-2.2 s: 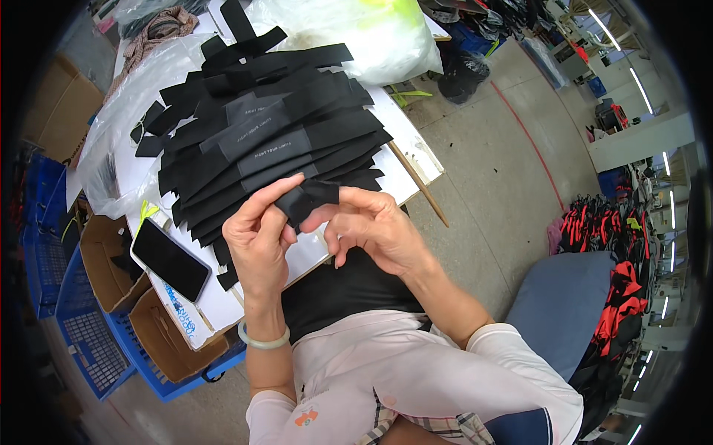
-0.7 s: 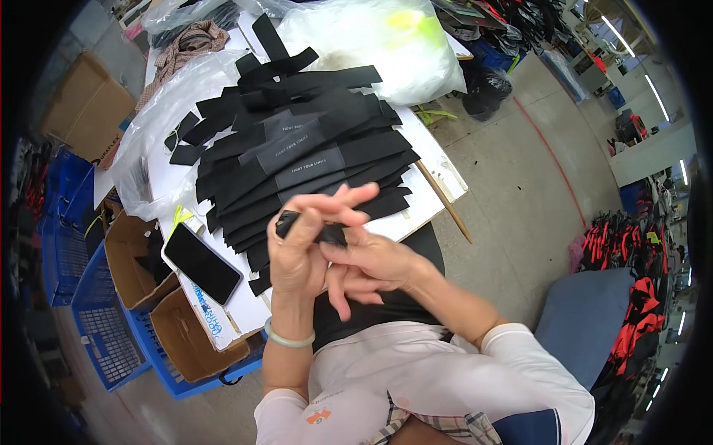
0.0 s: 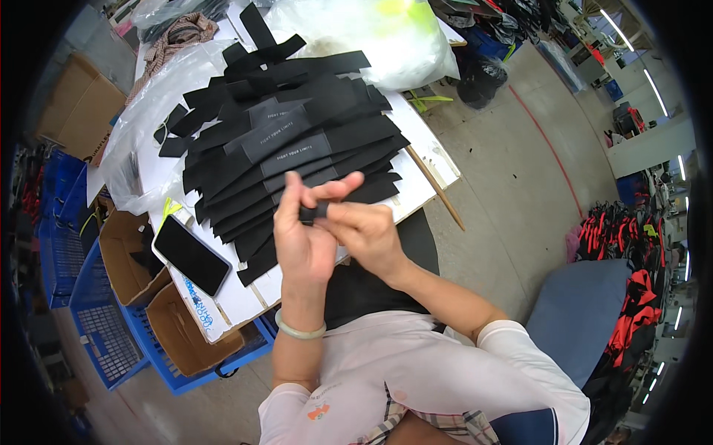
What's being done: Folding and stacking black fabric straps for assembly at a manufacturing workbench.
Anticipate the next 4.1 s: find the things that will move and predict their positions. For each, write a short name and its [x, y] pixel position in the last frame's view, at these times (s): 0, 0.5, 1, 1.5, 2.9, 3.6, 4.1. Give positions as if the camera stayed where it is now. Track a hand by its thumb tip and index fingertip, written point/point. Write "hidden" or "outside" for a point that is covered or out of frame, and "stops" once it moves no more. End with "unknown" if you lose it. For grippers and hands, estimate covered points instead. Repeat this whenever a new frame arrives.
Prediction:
black printed fabric sleeve: [313, 212] [303, 213] [307, 184] [330, 152] [264, 118] [285, 151] [385, 211]
wooden stick: [436, 187] [436, 187] [436, 187] [444, 162] [372, 188] [469, 193] [423, 160]
left hand: [282, 179]/[307, 207] [303, 173]/[315, 204] [336, 167]/[335, 206] [308, 113]/[325, 146] [309, 106]/[305, 149] [316, 162]/[358, 159] [395, 245]/[432, 260]
right hand: [326, 214]/[326, 221] [342, 244]/[325, 227] [336, 229]/[333, 218] [469, 218]/[469, 202] [450, 238]/[438, 223] [504, 241]/[501, 229] [420, 176]/[416, 157]

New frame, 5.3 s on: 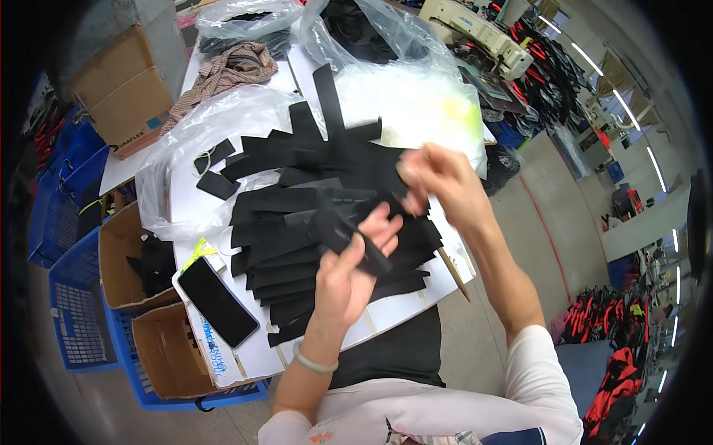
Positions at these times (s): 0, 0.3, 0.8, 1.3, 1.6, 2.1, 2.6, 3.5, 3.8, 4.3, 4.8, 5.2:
black printed fabric sleeve: [351, 241] [376, 258] [428, 331] [387, 301] [386, 303] [395, 310] [408, 317] [407, 315] [410, 311] [394, 286] [438, 331] [439, 333]
long black strap: [390, 200] [426, 294] [454, 342] [425, 323] [425, 316] [451, 327] [459, 333] [452, 354] [426, 348] [422, 330] [444, 310] [441, 319]
left hand: [361, 240]/[386, 227] [390, 260]/[409, 244] [434, 345]/[443, 337] [406, 310]/[405, 302] [403, 307]/[401, 303] [417, 318]/[423, 304] [430, 316]/[435, 317] [410, 300]/[432, 306] [426, 300]/[431, 300] [426, 284]/[433, 284] [461, 343]/[464, 346] [465, 340]/[459, 346]
right hand: [403, 173]/[408, 178] [478, 337]/[480, 337] [452, 314]/[446, 313] [422, 330]/[434, 312] [423, 326]/[431, 312] [456, 327]/[461, 326] [453, 339]/[461, 334] [429, 351]/[436, 340] [417, 353]/[420, 333] [414, 337]/[420, 327] [443, 322]/[443, 313] [453, 319]/[456, 313]

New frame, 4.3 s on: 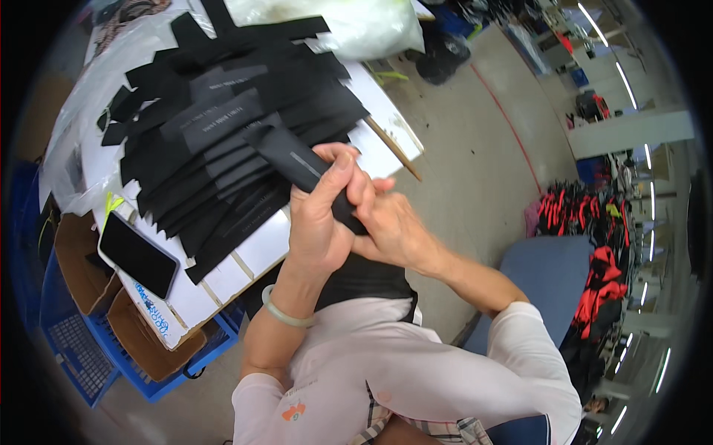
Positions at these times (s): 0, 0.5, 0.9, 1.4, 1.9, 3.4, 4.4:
black printed fabric sleeve: [303, 169] [367, 217] [376, 223] [381, 213] [396, 239] [400, 181] [391, 165]
long black strap: [354, 222] [367, 186] [369, 201] [380, 217] [404, 240] [396, 180] [389, 157]
left hand: [337, 154]/[349, 154] [405, 232]/[413, 236] [414, 228]/[409, 237] [416, 239]/[397, 232] [419, 238]/[393, 229] [405, 198]/[416, 204] [403, 208]/[407, 189]
right hand: [352, 235]/[356, 220] [372, 204]/[371, 191] [383, 195]/[386, 186] [398, 199]/[389, 162] [405, 249]/[410, 229] [397, 132]/[396, 134] [381, 121]/[380, 123]

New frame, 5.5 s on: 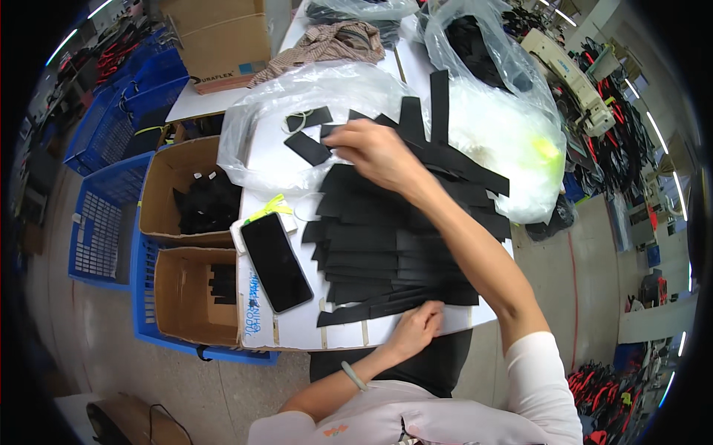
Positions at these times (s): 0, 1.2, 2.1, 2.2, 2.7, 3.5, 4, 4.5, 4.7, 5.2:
black fabric sleeve: [308, 148] [467, 306] [481, 310] [480, 310] [487, 315] [493, 334] [522, 328] [503, 362] [521, 331] [513, 323]
left hand: [441, 317]/[443, 308] [462, 315]/[466, 309] [478, 310]/[487, 316] [480, 312]/[489, 316] [484, 315]/[493, 317] [489, 322]/[500, 329] [499, 353]/[509, 333] [489, 354]/[496, 347] [496, 343]/[497, 342] [492, 338]/[491, 339]
right hand: [347, 154]/[342, 145] [473, 325]/[485, 313] [504, 330]/[509, 301] [507, 330]/[512, 302] [512, 333]/[514, 305] [512, 345]/[514, 336] [513, 354]/[520, 345] [507, 350]/[504, 365] [509, 337]/[505, 352] [503, 338]/[499, 347]

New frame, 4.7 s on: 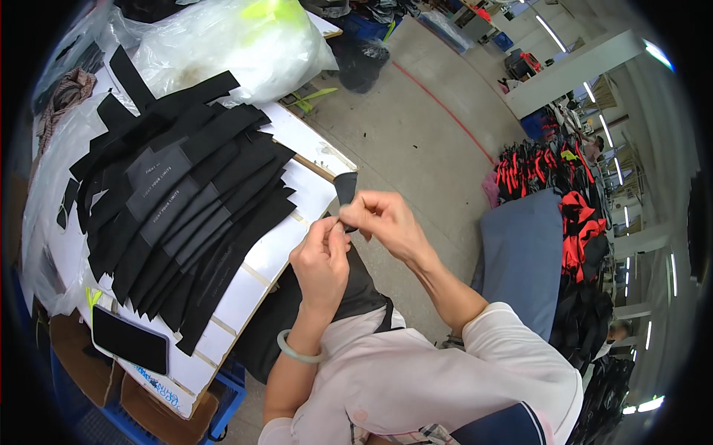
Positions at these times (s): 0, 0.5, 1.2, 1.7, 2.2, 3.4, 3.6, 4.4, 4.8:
black fabric sleeve: [346, 195] [331, 194] [315, 178] [294, 195] [276, 200] [290, 229] [296, 245] [295, 228] [290, 221]
left hand: [340, 226]/[343, 223] [332, 224]/[333, 225] [321, 215]/[325, 216] [309, 219]/[309, 215] [289, 224]/[292, 225] [279, 234]/[286, 245] [277, 235]/[284, 246] [282, 240]/[284, 238] [275, 243]/[283, 223]
right hand: [346, 208]/[360, 225] [337, 218]/[346, 227] [345, 205]/[352, 186] [329, 204]/[326, 178] [317, 211]/[313, 183] [311, 220]/[290, 205] [316, 248]/[288, 231] [308, 232]/[297, 211] [323, 202]/[322, 181]

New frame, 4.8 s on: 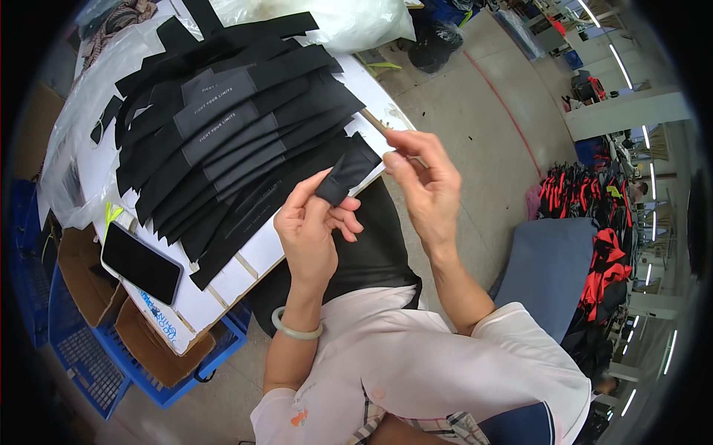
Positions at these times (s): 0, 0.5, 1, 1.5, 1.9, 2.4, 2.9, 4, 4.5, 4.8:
black fabric sleeve: [348, 171] [351, 178] [342, 187] [342, 206] [303, 218] [303, 214] [294, 197] [266, 177] [292, 223] [287, 208]
left hand: [326, 189]/[339, 171] [335, 195]/[347, 174] [305, 191]/[320, 169] [295, 170]/[336, 163] [319, 189]/[332, 214] [255, 163]/[295, 197] [241, 165]/[273, 193] [310, 158]/[315, 190] [273, 159]/[284, 168] [288, 156]/[305, 151]
right hand: [388, 159]/[392, 137] [365, 166]/[368, 168] [368, 187]/[360, 196] [345, 213]/[335, 232] [316, 226]/[314, 271] [298, 224]/[299, 225] [305, 203]/[323, 213] [301, 214]/[291, 203] [331, 240]/[303, 217] [287, 236]/[285, 213]

